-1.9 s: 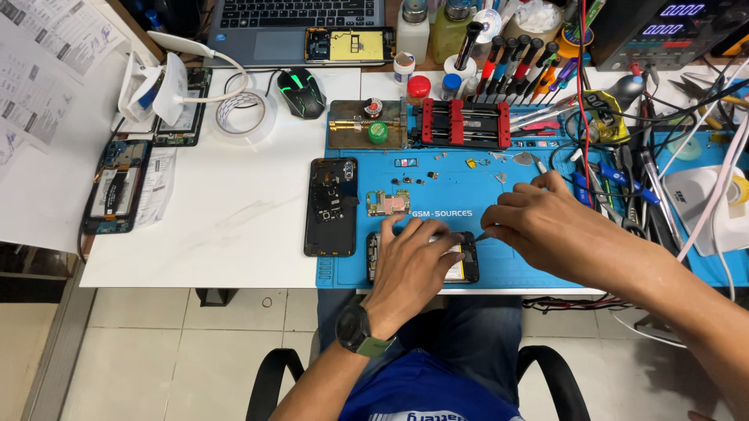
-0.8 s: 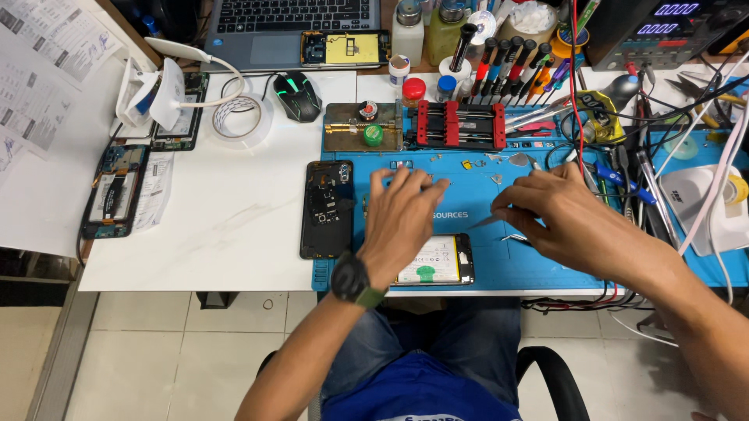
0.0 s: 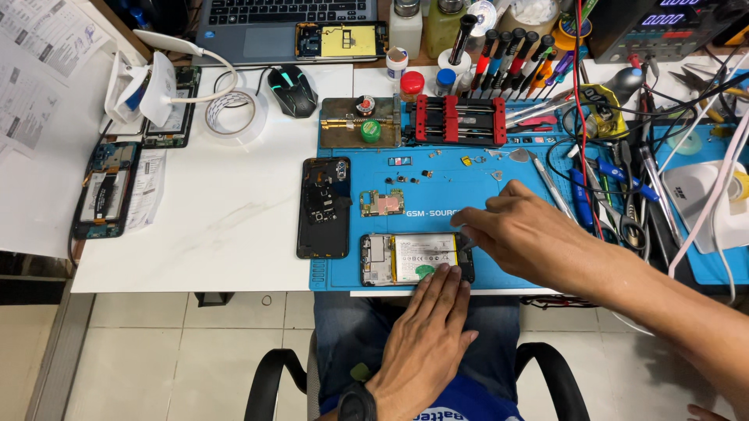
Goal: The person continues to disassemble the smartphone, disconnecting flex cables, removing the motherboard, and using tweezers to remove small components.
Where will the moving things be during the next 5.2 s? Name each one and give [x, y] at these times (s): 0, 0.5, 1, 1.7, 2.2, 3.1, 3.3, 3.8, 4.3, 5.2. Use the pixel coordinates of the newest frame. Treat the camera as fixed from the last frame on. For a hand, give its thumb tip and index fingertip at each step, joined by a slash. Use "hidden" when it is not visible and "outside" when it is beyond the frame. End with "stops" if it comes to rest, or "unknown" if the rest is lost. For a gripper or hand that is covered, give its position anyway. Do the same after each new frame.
thin gray precision screwdriver: [470, 243] [480, 240] [471, 239] [476, 235] [480, 231] [479, 236] [476, 234] [476, 228] [480, 226] [491, 206]
left hand: [478, 334]/[467, 284] [477, 334]/[467, 283] [476, 332]/[467, 284] [470, 336]/[466, 286] [473, 333]/[467, 284] [470, 331]/[467, 283] [470, 332]/[467, 284] [474, 330]/[467, 284] [476, 320]/[468, 288] [425, 208]/[440, 211]
right hand: [466, 234]/[455, 224] [460, 251]/[461, 226] [471, 244]/[489, 234] [459, 247]/[465, 213] [462, 248]/[458, 214] [475, 250]/[465, 222] [471, 241]/[456, 228] [468, 240]/[460, 220] [461, 236]/[463, 215] [501, 197]/[498, 199]

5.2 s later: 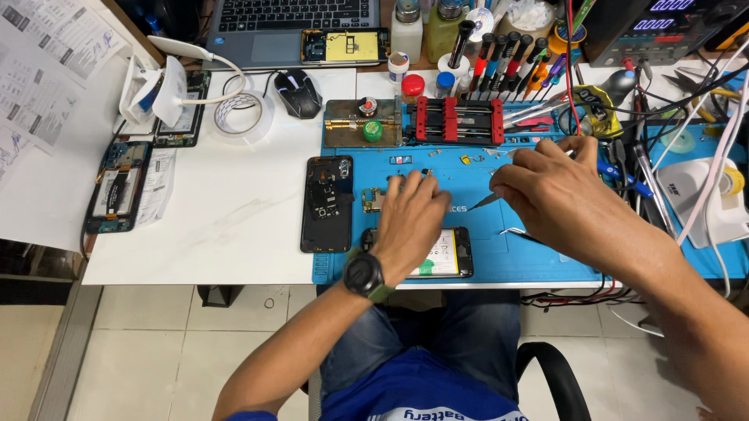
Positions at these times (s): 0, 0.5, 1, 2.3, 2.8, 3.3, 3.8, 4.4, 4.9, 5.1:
thin gray precision screwdriver: [488, 200] [484, 232] [482, 237] [479, 241] [483, 236] [486, 247] [486, 246] [479, 249] [484, 244] [483, 230]
left hand: [425, 205]/[440, 209] [429, 183]/[441, 174] [440, 290]/[461, 268] [457, 277]/[459, 264] [471, 249]/[465, 242] [426, 174]/[436, 171] [453, 247]/[451, 233] [457, 260]/[456, 243] [455, 248]/[463, 236] [443, 234]/[448, 222]
right hand: [498, 191]/[495, 194] [490, 214]/[495, 226] [481, 221]/[465, 209] [473, 232]/[488, 226] [490, 230]/[499, 239] [493, 233]/[498, 249] [496, 250]/[468, 230] [475, 250]/[495, 239] [490, 241]/[500, 248] [492, 229]/[492, 229]

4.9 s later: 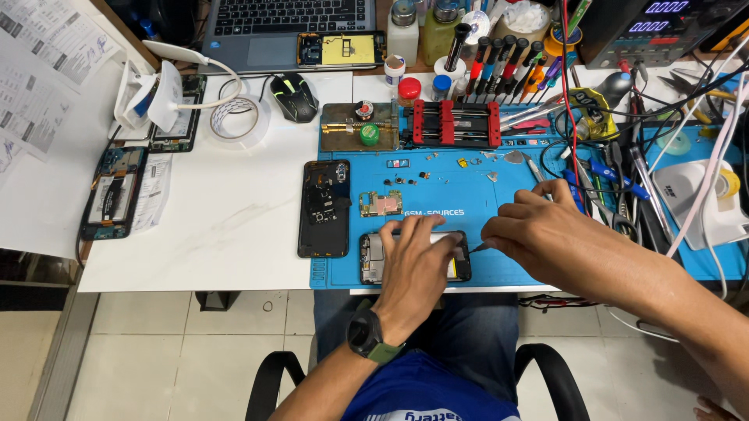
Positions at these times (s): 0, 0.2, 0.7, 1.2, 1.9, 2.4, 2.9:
thin gray precision screwdriver: [481, 248] [480, 234] [475, 229] [482, 217] [476, 263] hidden hidden
left hand: [452, 251]/[460, 239] [440, 237]/[445, 225] [457, 240]/[454, 235] [473, 229]/[456, 234] [447, 223]/[453, 199] [435, 280]/[444, 231] [430, 269]/[432, 215]
right hand: [487, 244]/[497, 251] [489, 233]/[488, 232] [484, 229]/[481, 228] [492, 214]/[489, 214] [477, 251]/[494, 264] [462, 262]/[463, 255] [463, 251]/[453, 252]

